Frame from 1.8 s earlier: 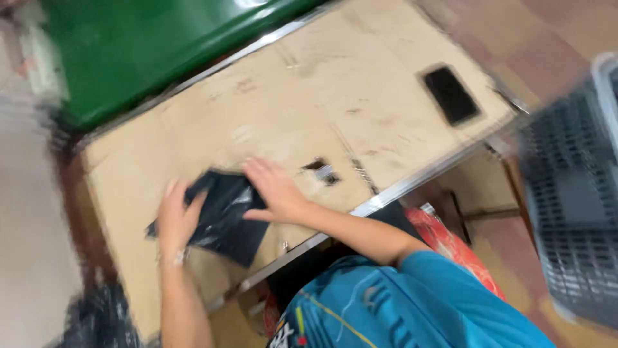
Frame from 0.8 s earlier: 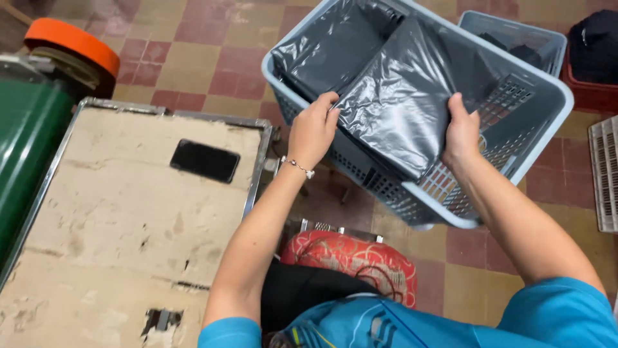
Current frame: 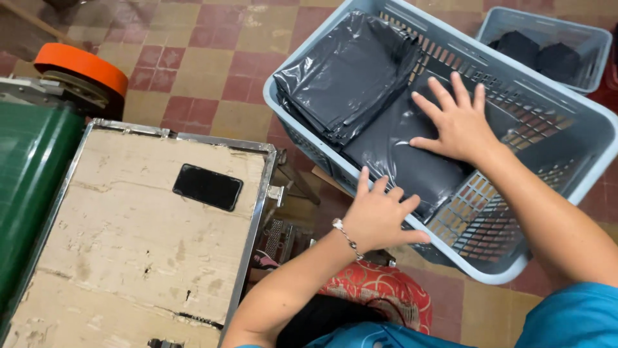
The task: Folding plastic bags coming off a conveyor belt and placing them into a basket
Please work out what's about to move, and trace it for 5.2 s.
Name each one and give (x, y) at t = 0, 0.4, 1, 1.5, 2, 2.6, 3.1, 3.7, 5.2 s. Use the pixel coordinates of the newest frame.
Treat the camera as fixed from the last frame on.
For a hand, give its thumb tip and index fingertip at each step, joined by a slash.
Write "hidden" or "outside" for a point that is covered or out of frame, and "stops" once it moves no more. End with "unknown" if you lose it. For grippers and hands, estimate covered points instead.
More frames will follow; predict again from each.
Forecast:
black plastic bag: hidden hidden hidden outside outside (77, 281) stops
left hand: (427, 240)/(414, 199) (437, 246)/(409, 206) (126, 327)/(125, 320) outside outside outside outside outside outside
right hand: (414, 142)/(418, 94) (411, 142)/(420, 98) (247, 195)/(242, 187) (46, 277)/(46, 284) (24, 254)/(35, 260) outside outside outside outside

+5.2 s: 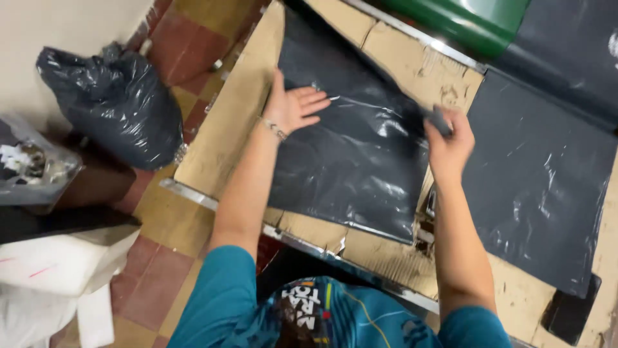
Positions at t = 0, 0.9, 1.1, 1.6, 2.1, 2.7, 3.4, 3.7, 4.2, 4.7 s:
black plastic bag: (352, 140) (344, 182) (345, 181) (337, 191) (349, 184) (317, 175) stops
black plastic bag: (541, 150) (541, 150) (541, 150) (541, 150) (541, 150) (550, 209) (578, 230) (572, 322) (503, 240) (471, 179)
left hand: (275, 67)/(317, 89) (355, 172)/(357, 144) (315, 185)/(311, 143) (287, 258)/(276, 248) (300, 157)/(291, 155) (435, 229)/(466, 196) (526, 230)/(537, 237) outside (514, 133)/(500, 120) (452, 99)/(439, 91)
right hand: (428, 123)/(436, 119) (329, 167)/(348, 139) (364, 172)/(391, 146) (292, 256)/(294, 232) (380, 218)/(371, 217) (498, 246)/(507, 235) (476, 251)/(469, 259) (540, 332)/(535, 331) outside (568, 156)/(578, 161)

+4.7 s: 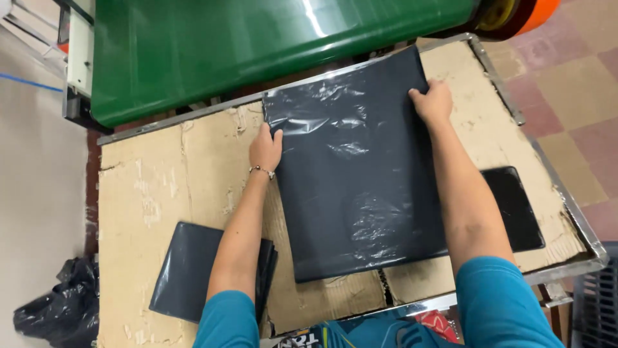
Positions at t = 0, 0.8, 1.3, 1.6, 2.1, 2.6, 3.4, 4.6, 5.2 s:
black plastic bag: (208, 274) (208, 274) (208, 274) (208, 274) (208, 274) (208, 274) (208, 274) (221, 289) outside
black plastic bag: (357, 169) (378, 195) (381, 214) (387, 221) (422, 239) (442, 227) (269, 280) (216, 292) outside
left hand: (281, 130)/(270, 131) (325, 209)/(326, 177) (286, 219)/(292, 195) (338, 273)/(320, 255) (411, 261)/(403, 254) (397, 192)/(382, 196) (218, 300)/(191, 310) (194, 257)/(159, 247) outside
right hand: (411, 92)/(424, 88) (450, 138)/(445, 128) (474, 215)/(472, 221) (479, 233)/(488, 223) (390, 302)/(382, 283) (474, 272)/(450, 270) (316, 280)/(321, 256) outside/(212, 325) outside/(361, 337)

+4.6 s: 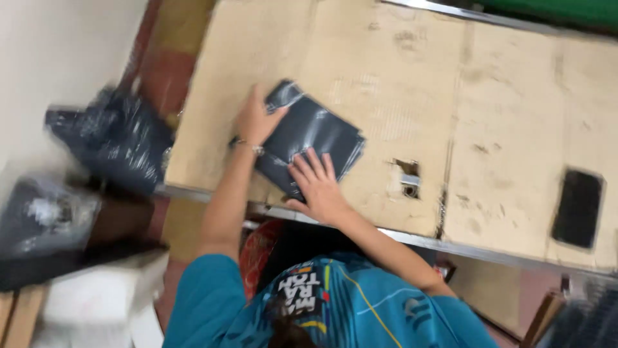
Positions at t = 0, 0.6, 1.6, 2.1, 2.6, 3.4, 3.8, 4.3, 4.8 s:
black plastic bag: (304, 143) (446, 235) outside outside hidden hidden hidden hidden hidden
black plastic bag: (311, 138) (471, 244) outside outside hidden hidden hidden hidden hidden
left hand: (285, 109)/(258, 85) (412, 214)/(420, 189) (377, 171)/(381, 159) (383, 187)/(388, 177) (369, 158)/(370, 148) (364, 155)/(365, 154) (365, 156)/(365, 156) (368, 162)/(368, 158) (339, 28)/(337, 33)
right hand: (284, 205)/(289, 166) (445, 226)/(453, 206) outside outside outside (436, 149)/(434, 150) (435, 151)/(433, 152) (435, 148)/(435, 146) (482, 62)/(480, 58)

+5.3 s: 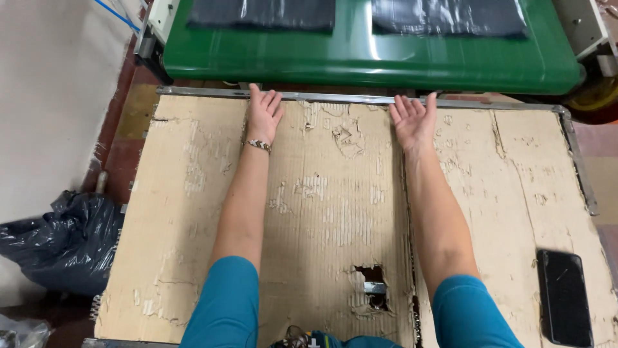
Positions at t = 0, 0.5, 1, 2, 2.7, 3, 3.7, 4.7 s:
black plastic bag: (263, 13) (254, 63) (248, 77) (234, 205) outside (208, 327) (266, 185) (259, 234)
black plastic bag: (449, 16) (454, 65) (446, 66) (419, 170) stops
left hand: (250, 82)/(266, 90) (245, 122)/(249, 133) (281, 156)/(275, 146) (226, 277)/(237, 272) outside outside (191, 174)/(182, 173) (150, 183)/(195, 176)
right hand: (436, 92)/(415, 100) (444, 117)/(435, 133) (392, 136)/(399, 132) (295, 298)/(321, 258) outside (397, 318)/(400, 272) (327, 105)/(334, 98) (323, 249)/(323, 250)

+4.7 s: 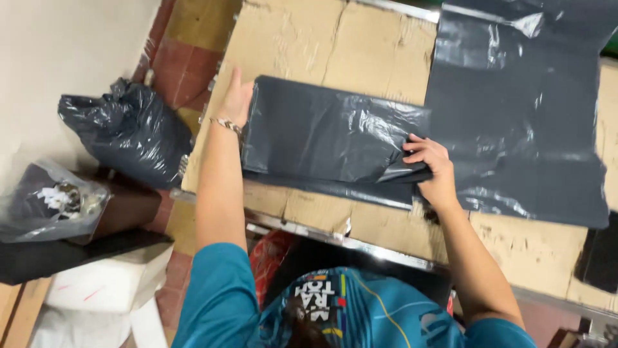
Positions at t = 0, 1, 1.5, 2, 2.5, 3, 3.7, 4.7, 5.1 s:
black plastic bag: (336, 140) (328, 155) (322, 179) (337, 168) (297, 146) stops
black plastic bag: (517, 106) (517, 106) (517, 106) (517, 106) (528, 133) (529, 134) (541, 162) outside (477, 229)
left hand: (238, 67)/(274, 73) (272, 201)/(268, 159) (296, 162)/(302, 175) (297, 147)/(281, 149) (406, 175)/(418, 146) (425, 172)/(418, 150) (444, 220)/(428, 228) outside (423, 199)/(442, 181)
right hand: (403, 163)/(405, 163) (351, 153)/(369, 126) (320, 238)/(312, 220) (371, 206)/(361, 203) (453, 200)/(462, 189) (466, 192)/(472, 191) (392, 266)/(390, 254) outside outside

